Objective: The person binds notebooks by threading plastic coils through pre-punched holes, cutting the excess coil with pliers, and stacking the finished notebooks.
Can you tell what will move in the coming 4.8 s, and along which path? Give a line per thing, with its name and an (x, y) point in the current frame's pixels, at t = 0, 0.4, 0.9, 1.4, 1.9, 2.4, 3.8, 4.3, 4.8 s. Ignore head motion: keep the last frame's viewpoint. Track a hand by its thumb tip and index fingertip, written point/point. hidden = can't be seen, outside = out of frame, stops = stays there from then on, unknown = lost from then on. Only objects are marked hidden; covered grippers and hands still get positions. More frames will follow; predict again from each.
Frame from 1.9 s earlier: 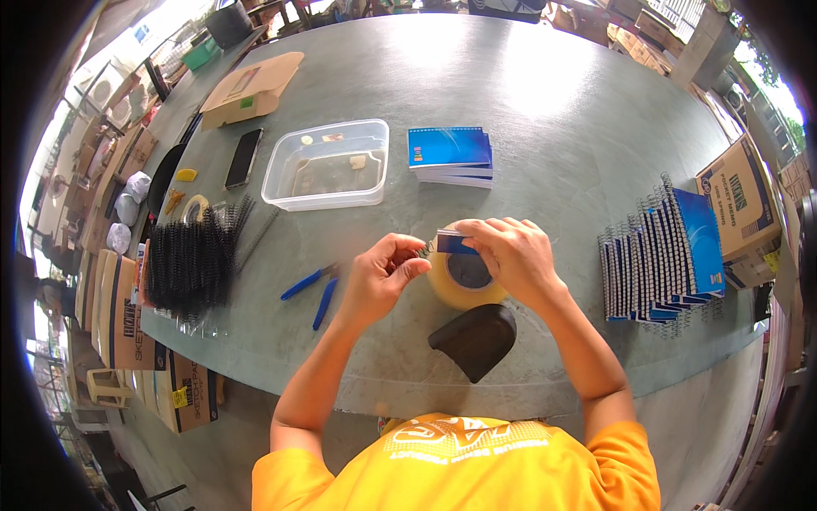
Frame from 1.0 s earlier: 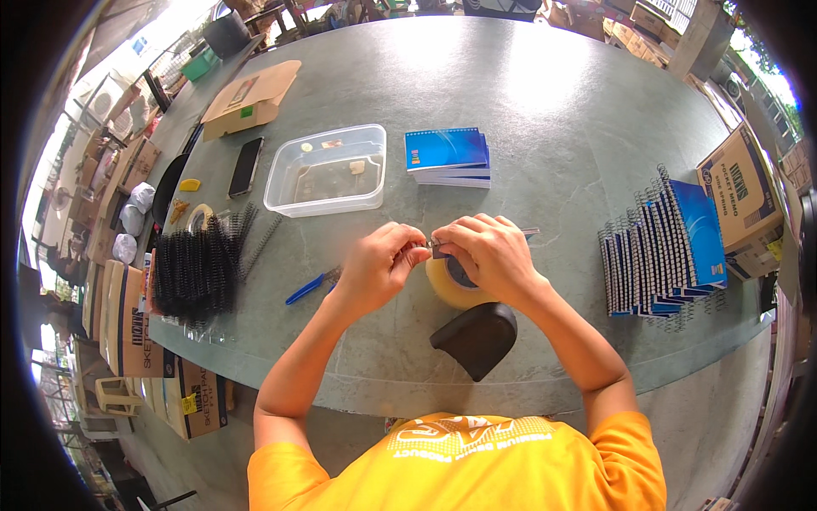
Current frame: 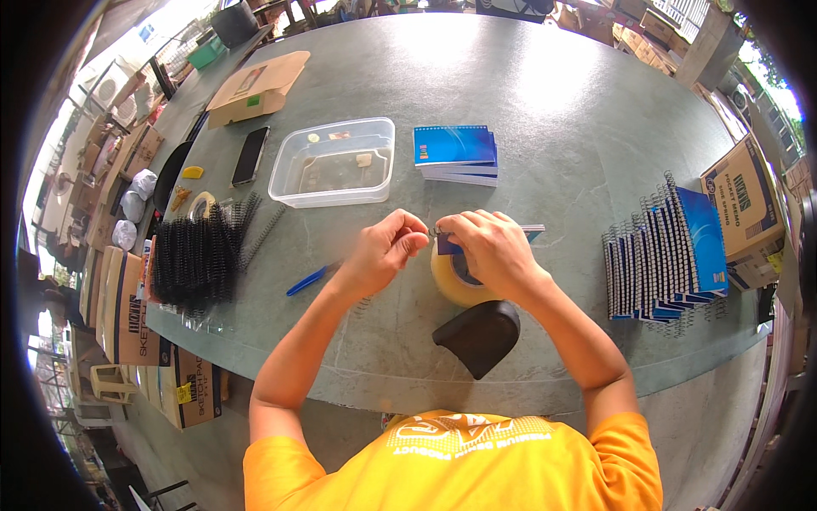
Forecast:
blue pocket notebook: (488, 240) (493, 238) (507, 240) (522, 233) (511, 245) (517, 240) (530, 252) (536, 243) (532, 241)
black rubber pad: (480, 337) (480, 337) (494, 339) (441, 264) (462, 333) (441, 251) (481, 329) stops
black plastic coil: (389, 266) (421, 239) (428, 236) (449, 240) (468, 243) (499, 236) (508, 233) (526, 231) (525, 236)
left hand: (421, 239)/(422, 236) (418, 240)/(423, 225) (477, 324)/(488, 297) (408, 240)/(413, 213) (457, 316)/(467, 293) (456, 277)/(467, 257) (492, 287)/(502, 263) (484, 245)/(485, 228) (479, 244)/(484, 224)
right hand: (447, 244)/(447, 231) (442, 238)/(449, 224) (447, 233)/(450, 220) (496, 239)/(491, 225) (495, 248)/(492, 235) (495, 248)/(487, 231) (494, 247)/(489, 231) (511, 243)/(514, 228) (504, 242)/(502, 226)

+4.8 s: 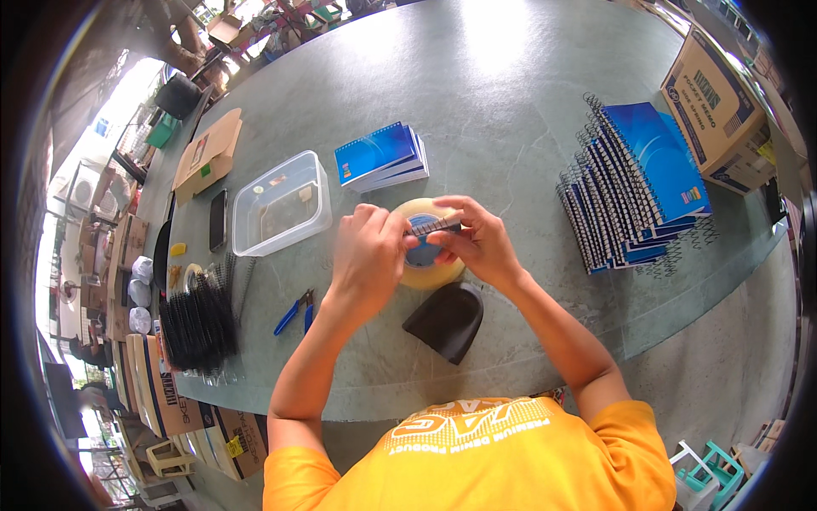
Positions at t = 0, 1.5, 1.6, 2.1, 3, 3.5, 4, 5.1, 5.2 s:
blue pocket notebook: (419, 235) (415, 246) (433, 242) (725, 136) (654, 151) (668, 147) stops
blue pocket notebook: (373, 152) (373, 152) (373, 152) (373, 152) (373, 152) (363, 165) (401, 198) (419, 240) (379, 255)
black plastic coil: (419, 230) (395, 244) (429, 240) (728, 96) (618, 150) (639, 151) stops
left hand: (410, 243)/(407, 222) (442, 243)/(445, 222) (435, 242)/(433, 206) (649, 133)/(680, 91) (587, 71)/(594, 97) (354, 194)/(354, 168) (386, 239)/(363, 208) (416, 253)/(413, 237) (398, 257)/(397, 243)
right hand: (434, 233)/(430, 217) (446, 240)/(440, 228) (460, 238)/(453, 228) (792, 232)/(784, 185) (686, 163)/(668, 117) (672, 355)/(700, 335) (445, 209)/(438, 195) (417, 366)/(391, 303) (400, 270)/(389, 234)

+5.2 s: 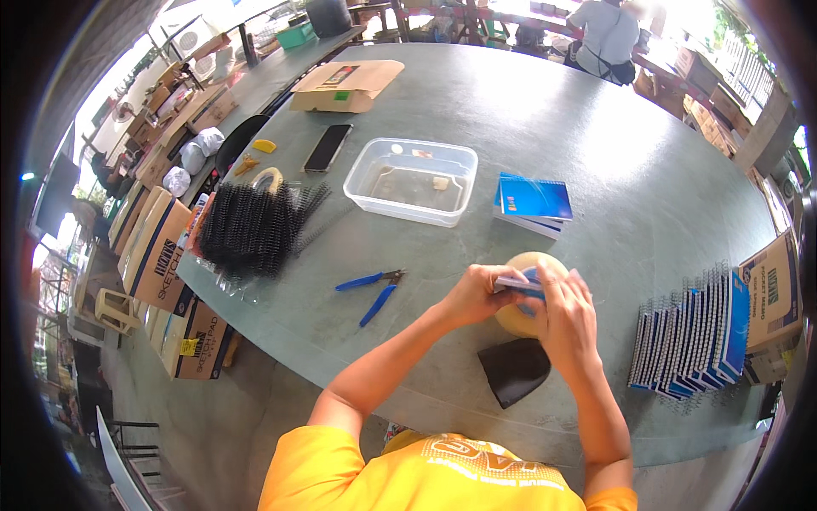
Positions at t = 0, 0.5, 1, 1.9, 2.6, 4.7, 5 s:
blue pocket notebook: (526, 287) (535, 275) (533, 270) (546, 273) (548, 282) (559, 296) (545, 299)
black rubber pad: (513, 370) (513, 370) (513, 370) (513, 370) (513, 370) (522, 262) (548, 265)
black plastic coil: hidden hidden (333, 237) (473, 259) (473, 270) (530, 287) (532, 285)
left hand: (515, 294)/(522, 282) (357, 221)/(350, 215) (369, 203)/(375, 214) (484, 265)/(487, 254) (493, 273)/(492, 264) (509, 269)/(541, 252) (527, 266)/(561, 243)
right hand: (532, 309)/(544, 276) (552, 276)/(551, 267) (545, 273)/(535, 256) (536, 267)/(531, 261) (524, 279)/(516, 266) (554, 306)/(550, 287) (546, 310)/(544, 290)

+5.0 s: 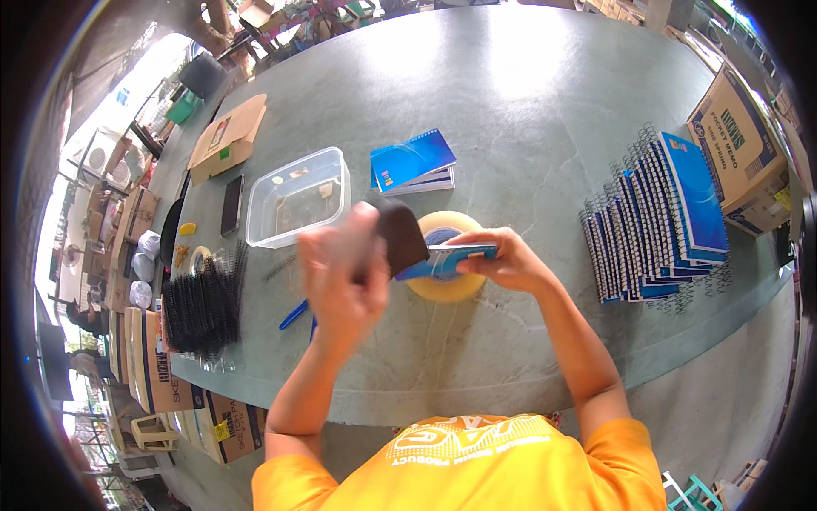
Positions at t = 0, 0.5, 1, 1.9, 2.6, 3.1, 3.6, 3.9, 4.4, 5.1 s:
blue pocket notebook: (446, 259) (455, 251) (460, 247) (454, 251) (461, 248) (743, 132) (695, 192) stops
blue pocket notebook: (412, 160) (412, 160) (412, 160) (412, 160) (412, 160) (412, 160) (412, 160) (417, 158) (494, 209) (443, 254)
black rubber pad: (389, 239) (406, 259) (450, 286) (465, 337) stops
black plastic coil: (431, 249) (442, 248) (434, 249) (451, 242) (461, 242) (733, 130) (675, 191) stops
black plastic coil: (283, 266) (283, 266) (283, 266) (283, 266) (283, 266) (283, 266) (283, 266) (283, 266) (283, 266) (326, 271)
left hand: (381, 247)/(386, 213) (383, 249)/(383, 219) (432, 259)/(440, 235) (446, 249)/(445, 232) (488, 254)/(496, 240) (478, 238)/(454, 191) (448, 216)/(446, 200) (390, 191)/(390, 177) (360, 248)/(356, 238) (352, 272)/(338, 260)
right hand: (457, 267)/(445, 249) (465, 263)/(446, 245) (468, 262)/(449, 244) (472, 258)/(461, 247) (479, 259)/(468, 252) (751, 228)/(751, 168) (689, 254)/(702, 199) (639, 321)/(641, 262) (488, 212)/(487, 202) (431, 257)/(425, 248)

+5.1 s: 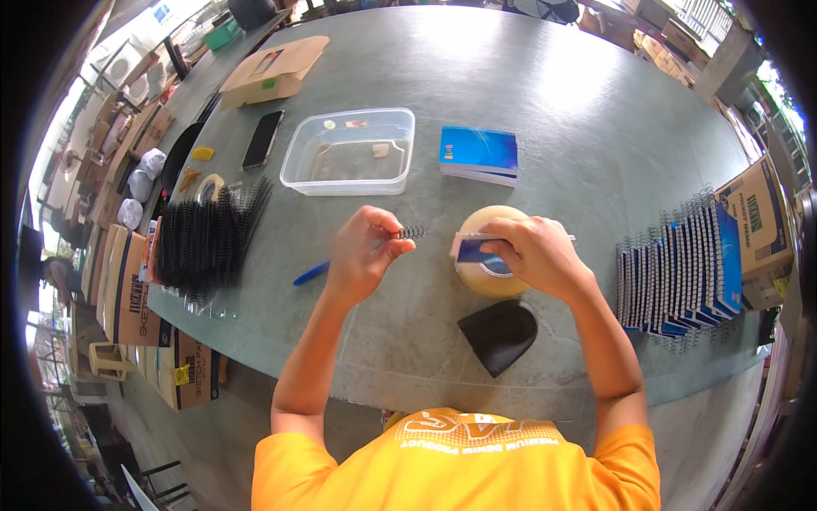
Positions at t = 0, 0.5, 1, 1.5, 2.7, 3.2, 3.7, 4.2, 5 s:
blue pocket notebook: (504, 248) (509, 242) (520, 248) (511, 246) (507, 254) (511, 248) (517, 246) (517, 247) (520, 257)
black rubber pad: (499, 336) (499, 336) (499, 336) (499, 336) (499, 336) (453, 260) (473, 274) (497, 279) (497, 338)
black plastic coil: (389, 235) (415, 236) (429, 249) (423, 247) (440, 238) (467, 239) (491, 240) (486, 234) (508, 246)
left hand: (402, 243)/(392, 227) (424, 248)/(431, 225) (439, 260)/(441, 237) (438, 257)/(435, 242) (448, 243)/(448, 237) (444, 275)/(435, 229) (443, 254)/(473, 227) (479, 246)/(498, 224) (505, 317)/(516, 299)
right hand: (492, 249)/(486, 238) (477, 245)/(481, 238) (480, 253)/(481, 245) (473, 245)/(475, 239) (458, 244)/(461, 225) (513, 254)/(508, 231) (514, 257)/(507, 236) (514, 262)/(506, 242) (517, 266)/(510, 239)

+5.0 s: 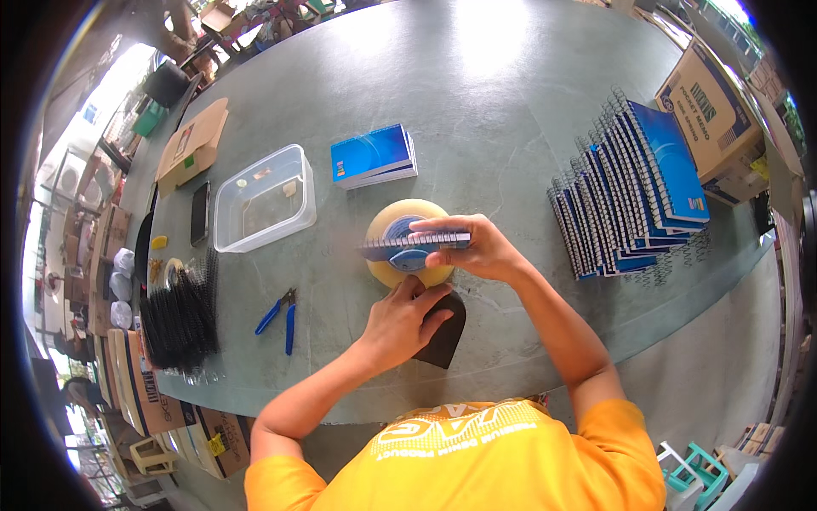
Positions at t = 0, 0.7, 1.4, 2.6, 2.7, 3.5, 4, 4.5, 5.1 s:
blue pocket notebook: (419, 248) (433, 247) (431, 239) (534, 210) (663, 149) (672, 150) stops
blue pocket notebook: (370, 152) (370, 152) (370, 152) (370, 152) (370, 152) (379, 149) (381, 155) (389, 240) (365, 250)
black plastic coil: (406, 241) (430, 236) (424, 230) (537, 164) (696, 118) (648, 157) stops
left hand: (437, 307)/(441, 287) (433, 244)/(428, 231) (464, 248)/(473, 223) (479, 217)/(469, 149) (620, 175)/(645, 114) (386, 152)/(386, 138) (369, 194)/(370, 182) (221, 273)/(219, 273) (195, 241)/(200, 244)
right hand: (428, 256)/(413, 232) (452, 249)/(446, 229) (458, 248)/(461, 238) (586, 221)/(582, 195) (717, 201)/(730, 158) (766, 311)/(770, 265) (478, 174)/(472, 159) (405, 230)/(403, 219) (392, 229)/(387, 220)

